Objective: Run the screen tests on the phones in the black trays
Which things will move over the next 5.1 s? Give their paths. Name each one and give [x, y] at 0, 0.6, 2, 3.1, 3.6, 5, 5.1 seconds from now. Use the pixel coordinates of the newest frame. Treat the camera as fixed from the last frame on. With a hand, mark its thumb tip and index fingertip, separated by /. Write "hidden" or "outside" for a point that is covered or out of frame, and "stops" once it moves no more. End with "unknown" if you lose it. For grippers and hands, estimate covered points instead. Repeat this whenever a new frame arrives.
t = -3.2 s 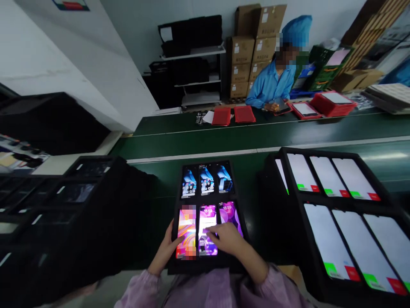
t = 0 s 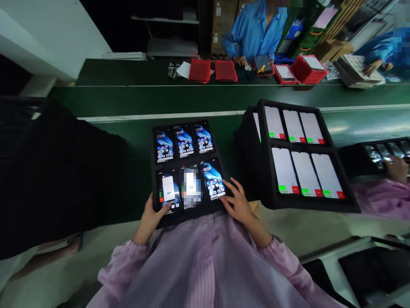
left hand: [168, 200]/[156, 189] [160, 190]/[154, 183] [158, 190]/[154, 184] [158, 179]/[155, 175] [157, 181]/[155, 178] [159, 189]/[154, 178] [159, 196]/[153, 181]
right hand: [222, 198]/[216, 199] [214, 187]/[208, 181] [216, 176]/[210, 171] [211, 177]/[204, 176] [214, 177]/[207, 174] [206, 189]/[199, 187] [198, 198]/[192, 198]

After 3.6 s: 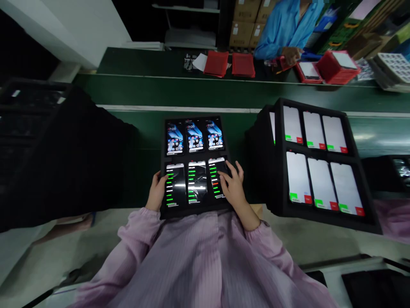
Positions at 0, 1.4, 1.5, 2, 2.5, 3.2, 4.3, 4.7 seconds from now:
left hand: [165, 173]/[163, 170] [166, 181]/[162, 170] [165, 188]/[161, 173] [169, 200]/[161, 179] [167, 198]/[160, 178] [168, 198]/[161, 178] [165, 200]/[160, 177] [170, 196]/[160, 178]
right hand: [221, 176]/[215, 172] [212, 187]/[205, 184] [203, 195]/[198, 194] [209, 193]/[203, 193] [223, 192]/[217, 194] [224, 188]/[217, 188] [203, 197]/[198, 196] [203, 197]/[199, 196]

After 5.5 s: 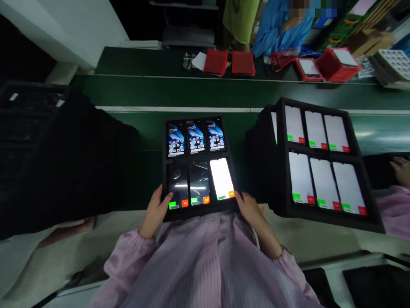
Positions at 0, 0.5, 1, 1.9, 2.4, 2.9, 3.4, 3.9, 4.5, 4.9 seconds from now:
left hand: [170, 190]/[167, 182] [160, 179]/[165, 181] [187, 145]/[171, 133] [175, 152]/[166, 142] [175, 147]/[171, 142] [172, 137]/[170, 137] stops

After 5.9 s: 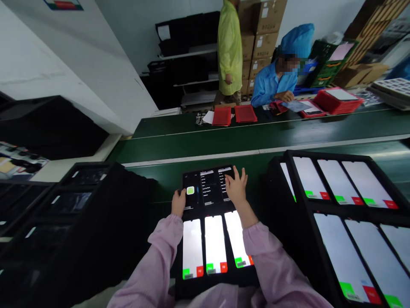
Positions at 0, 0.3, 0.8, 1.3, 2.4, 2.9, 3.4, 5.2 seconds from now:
left hand: [182, 188]/[183, 189] [182, 188]/[183, 189] [185, 181]/[184, 182] [179, 181]/[183, 184] [179, 183]/[182, 184] [182, 184]/[182, 183] [181, 187]/[181, 184] [180, 201]/[178, 192]
right hand: [225, 177]/[221, 175] [212, 182]/[207, 178] [228, 177]/[221, 175] [230, 183]/[225, 185] [211, 184]/[207, 181] [215, 181]/[210, 180] [207, 198]/[205, 202] [219, 198]/[213, 197]

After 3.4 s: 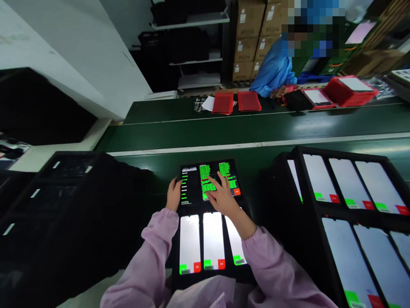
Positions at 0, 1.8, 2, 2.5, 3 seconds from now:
left hand: [179, 179]/[179, 176] [178, 194]/[175, 184] [179, 194]/[176, 185] [181, 194]/[177, 184] [179, 228]/[174, 220]
right hand: [206, 193]/[204, 196] [219, 194]/[213, 192] [221, 192]/[215, 192] [233, 189]/[228, 191] [249, 226]/[248, 226]

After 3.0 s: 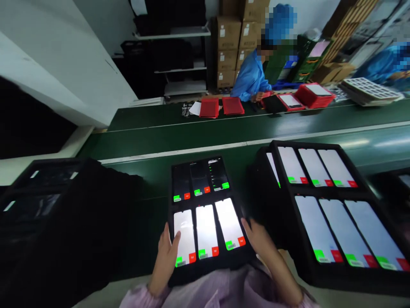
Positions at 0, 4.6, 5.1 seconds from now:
black foam tray of six phones: [204, 207] outside outside
black foam tray of six phones: [29, 210] hidden [200, 205]
right hand: [238, 216]/[238, 217] [245, 201]/[236, 205] unknown

